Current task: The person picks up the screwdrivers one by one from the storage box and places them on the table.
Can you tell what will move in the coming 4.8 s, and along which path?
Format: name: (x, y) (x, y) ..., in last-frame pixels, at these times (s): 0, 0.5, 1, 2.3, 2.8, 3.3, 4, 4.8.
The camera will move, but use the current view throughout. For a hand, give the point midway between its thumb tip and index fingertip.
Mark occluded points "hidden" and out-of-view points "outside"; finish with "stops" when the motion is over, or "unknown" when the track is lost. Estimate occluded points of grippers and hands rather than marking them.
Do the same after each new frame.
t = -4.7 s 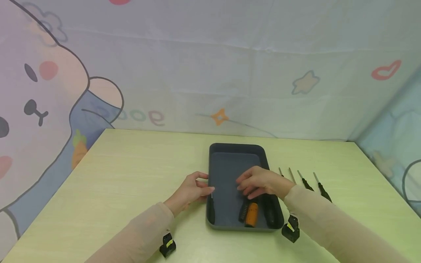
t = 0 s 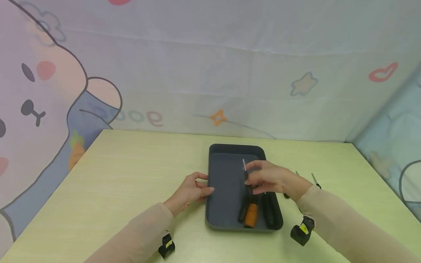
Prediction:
small black screwdriver: (247, 179) (265, 173) (279, 171) (313, 178) (322, 185) (330, 192) stops
right hand: (241, 172) (258, 165) (271, 164) (301, 171) unknown

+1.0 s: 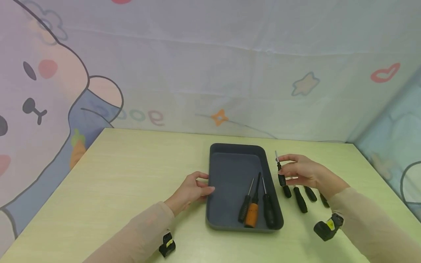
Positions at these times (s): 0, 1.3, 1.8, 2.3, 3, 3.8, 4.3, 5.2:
small black screwdriver: (280, 171) (314, 178) (322, 185) (331, 192) stops
right hand: (271, 163) (302, 171) unknown

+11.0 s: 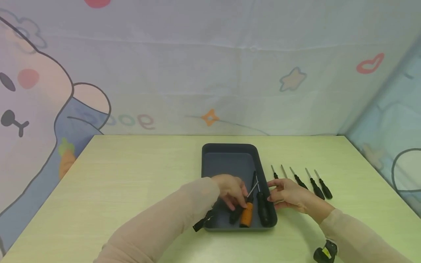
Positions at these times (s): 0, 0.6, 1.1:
slim black screwdriver: (242, 205) (240, 185) (221, 171)
left hand: (243, 198) (239, 182) (221, 168)

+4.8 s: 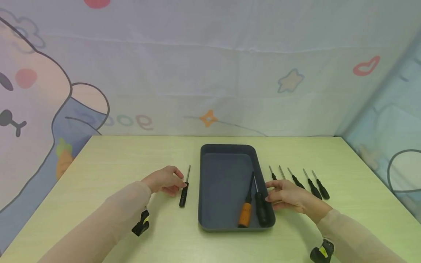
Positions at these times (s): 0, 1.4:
left hand: (185, 179) (194, 166)

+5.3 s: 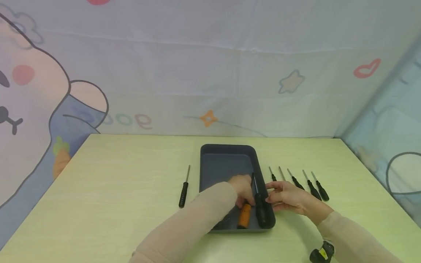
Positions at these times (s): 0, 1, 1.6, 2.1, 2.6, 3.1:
orange-handled screwdriver: (247, 205) (246, 198) (246, 188) (242, 183) (235, 178) (225, 176)
left hand: (247, 193) (245, 187) (245, 178) (240, 171) (233, 167) (225, 165)

